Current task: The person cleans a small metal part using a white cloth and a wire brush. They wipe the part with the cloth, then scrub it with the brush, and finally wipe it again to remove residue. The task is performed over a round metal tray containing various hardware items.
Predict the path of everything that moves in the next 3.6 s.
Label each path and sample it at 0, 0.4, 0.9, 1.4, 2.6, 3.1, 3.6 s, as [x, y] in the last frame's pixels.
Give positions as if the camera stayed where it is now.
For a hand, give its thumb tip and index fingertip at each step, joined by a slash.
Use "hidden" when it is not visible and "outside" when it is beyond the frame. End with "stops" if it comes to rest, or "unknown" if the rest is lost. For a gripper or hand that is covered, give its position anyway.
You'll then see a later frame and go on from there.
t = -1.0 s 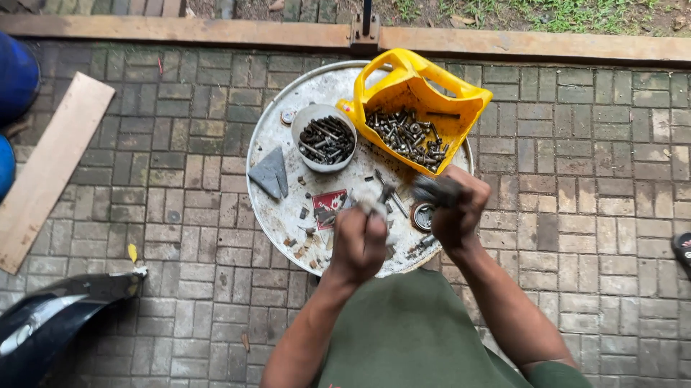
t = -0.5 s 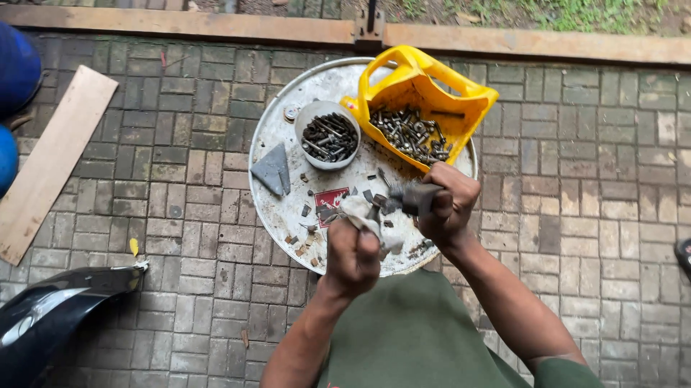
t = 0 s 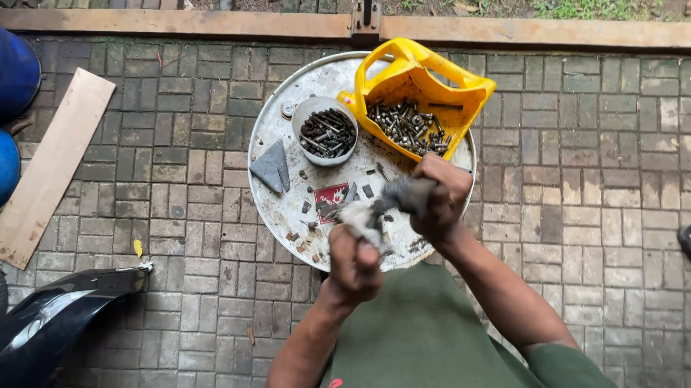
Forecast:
wire brush: [408, 196] [422, 207] [414, 196] [418, 197] [489, 218] [441, 197] [512, 231]
white cloth: [360, 219] [354, 207] [353, 215] [362, 214] [395, 213] [392, 228] [390, 195]
small metal part: [377, 213] [377, 203] [376, 209] [381, 207] [410, 212] [406, 224] [409, 193]
left hand: [367, 243]/[376, 255] [370, 235]/[376, 247] [369, 236]/[375, 252] [366, 229]/[366, 252] [400, 228]/[410, 255] [394, 247]/[405, 253] [409, 205]/[410, 218]
right hand: [446, 193]/[418, 195] [431, 216]/[422, 206] [447, 206]/[424, 204] [457, 203]/[432, 201] [472, 212]/[447, 217] [477, 215]/[446, 195] [411, 214]/[451, 228]

